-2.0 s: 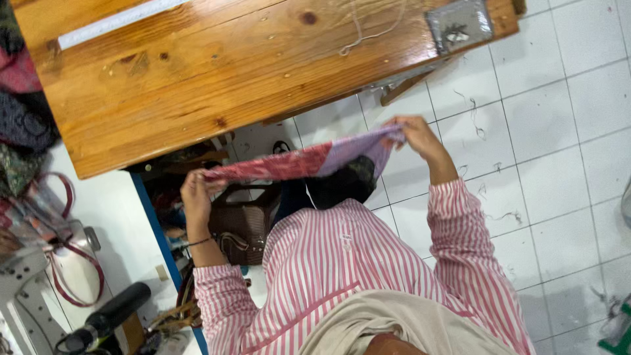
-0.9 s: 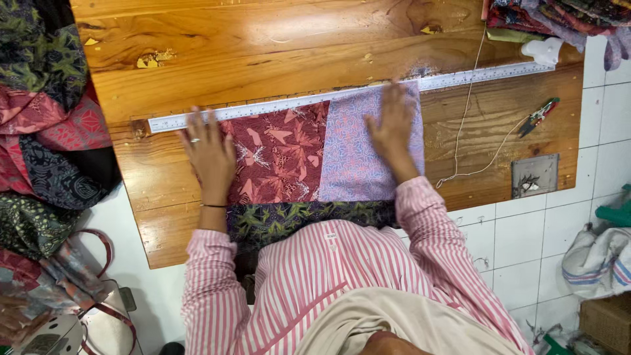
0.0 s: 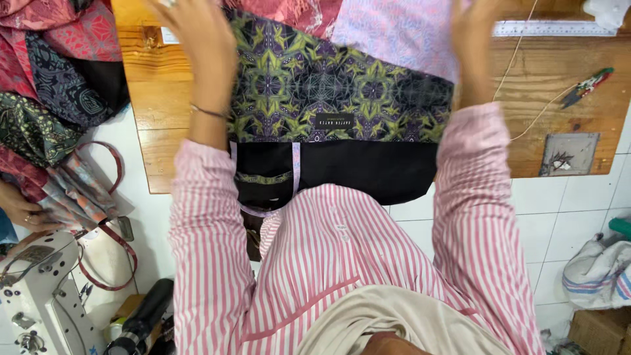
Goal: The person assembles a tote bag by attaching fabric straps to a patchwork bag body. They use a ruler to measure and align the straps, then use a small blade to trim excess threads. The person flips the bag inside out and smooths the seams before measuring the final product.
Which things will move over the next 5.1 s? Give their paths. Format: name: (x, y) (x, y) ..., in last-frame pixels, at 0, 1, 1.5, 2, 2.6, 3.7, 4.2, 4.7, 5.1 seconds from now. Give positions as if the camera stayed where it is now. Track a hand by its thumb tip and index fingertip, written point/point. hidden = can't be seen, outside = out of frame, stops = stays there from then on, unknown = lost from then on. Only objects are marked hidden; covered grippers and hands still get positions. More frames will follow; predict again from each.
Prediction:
red and green thread snips: (587, 88) (587, 88) (589, 74) (522, 75) (392, 95) (349, 145) (348, 142) (349, 128) (347, 130)
left hand: (243, 25)/outside (316, 128)/(307, 115) (310, 165)/(317, 161) (318, 150)/(314, 143) (285, 124)/(286, 125) (317, 139)/(313, 139) (314, 132)/(310, 132) (329, 143)/(317, 124) (330, 148)/(318, 125)
right hand: (422, 11)/outside (487, 72)/(522, 57) (579, 65)/(599, 69) (530, 65)/(545, 51) (392, 99)/(393, 90) (345, 153)/(359, 147) (346, 147)/(359, 144) (350, 134)/(361, 130) (345, 140)/(357, 132)

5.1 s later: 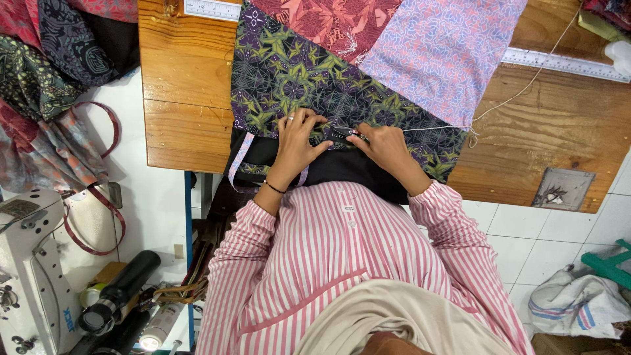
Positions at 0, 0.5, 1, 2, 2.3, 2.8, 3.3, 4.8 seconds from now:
patchwork tote bag with black lining: (357, 84) (356, 83) (357, 84) (369, 81) (365, 72) (354, 29) (366, 70) (359, 72)
red and green thread snips: (353, 132) (353, 132) (350, 140) (496, 151) (545, 154) stops
left hand: (332, 146)/(324, 121) (332, 145)/(324, 120) (333, 148)/(326, 119) (271, 129)/(284, 115) (252, 99)/(253, 95) (266, 75)/(271, 52) (271, 83)/(288, 74) (313, 54)/(340, 46)

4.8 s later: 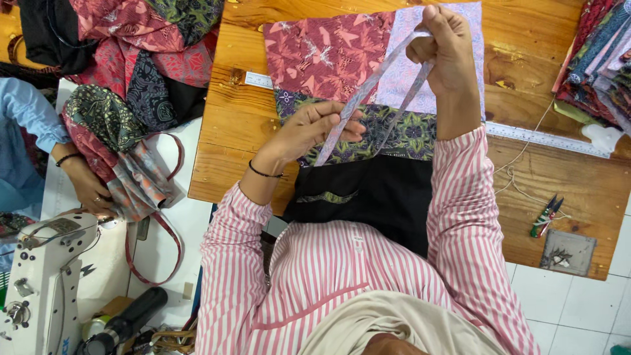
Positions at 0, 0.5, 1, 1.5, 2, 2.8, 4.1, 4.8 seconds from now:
patchwork tote bag with black lining: (375, 133) (380, 135) (376, 136) (372, 142) (344, 137) (348, 132) (339, 132) (339, 132)
red and green thread snips: (546, 216) (546, 216) (546, 216) (546, 216) (546, 216) (544, 211) (470, 187) (421, 178)
left hand: (338, 116)/(359, 112) (338, 137)/(343, 114) (290, 96)/(293, 80) (286, 155)/(284, 151) (240, 120)/(238, 134) (360, 152)/(367, 146) (401, 155)/(394, 154) (389, 169)/(382, 162)
right hand: (431, 9)/(432, 41) (354, 106)/(367, 118) (478, 81)/(481, 70) (465, 172)/(471, 166) (456, 153)/(459, 167) (536, 209)/(548, 190) (447, 180)/(451, 176) (403, 186)/(414, 190)

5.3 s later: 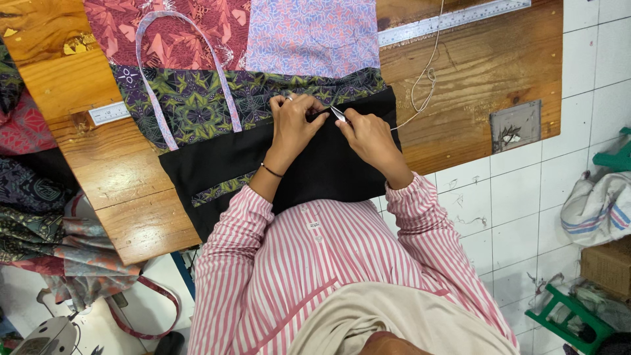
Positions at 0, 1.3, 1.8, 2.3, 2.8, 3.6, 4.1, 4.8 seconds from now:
patchwork tote bag with black lining: (261, 101) (280, 99) (297, 88) stops
red and green thread snips: (341, 117) (393, 97) (295, 140) (318, 130) (303, 141) (301, 160) (308, 156) (302, 164)
left hand: (328, 114)/(319, 113) (279, 128)/(272, 122) (289, 166)/(275, 152) (224, 159)/(230, 162) (292, 168)/(286, 163) (278, 163)/(274, 161) (288, 162)/(282, 164) (286, 161)/(280, 164)
right hand: (339, 121)/(352, 126) (374, 93)/(387, 88) (296, 148)/(309, 136) (316, 137)/(329, 129) (305, 146)/(319, 139) (304, 166)/(317, 153) (310, 162)/(321, 152) (305, 170)/(317, 158)

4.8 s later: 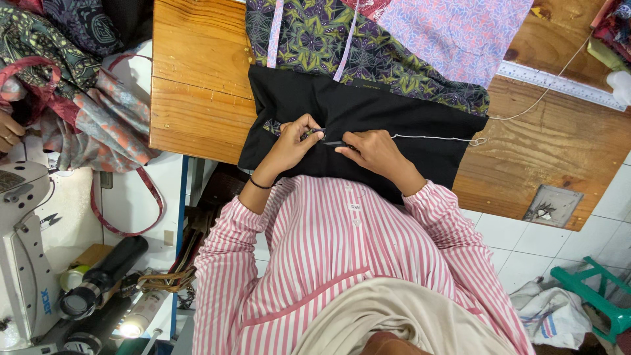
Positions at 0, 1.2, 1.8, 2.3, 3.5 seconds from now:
patchwork tote bag with black lining: (371, 75) (381, 75) (385, 65) (387, 63) (339, 63)
red and green thread snips: (341, 144) (337, 135) (328, 117) (300, 124) (526, 171)
left hand: (323, 134)/(315, 134) (325, 148)/(320, 143) (277, 130)/(271, 129) (289, 133)/(277, 125) (293, 147)/(295, 111)
right hand: (337, 151)/(353, 146) (334, 146)/(352, 133) (323, 128)/(339, 122) (301, 133)/(313, 131) (453, 156)/(472, 141)

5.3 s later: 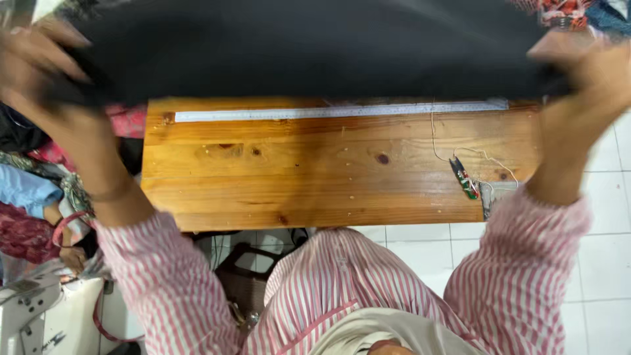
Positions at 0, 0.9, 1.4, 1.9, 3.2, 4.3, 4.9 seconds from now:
patchwork tote bag with black lining: (315, 47) (330, 135) (336, 139) (339, 143) (336, 140) (346, 143) (341, 136)
red and green thread snips: (463, 177) (463, 177) (463, 177) (466, 148) (380, 139) (310, 172) (305, 154)
left hand: (115, 96)/(124, 110) (273, 227)/(260, 211) (285, 187)/(268, 165) (310, 190)/(298, 189) (341, 208)/(346, 208) (319, 203)/(315, 203) (288, 202)/(278, 203)
right hand: (503, 98)/(510, 75) (406, 209)/(419, 190) (423, 166)/(431, 148) (481, 155)/(477, 153) (403, 172)/(407, 153) (328, 191)/(337, 183) (316, 177)/(324, 169)

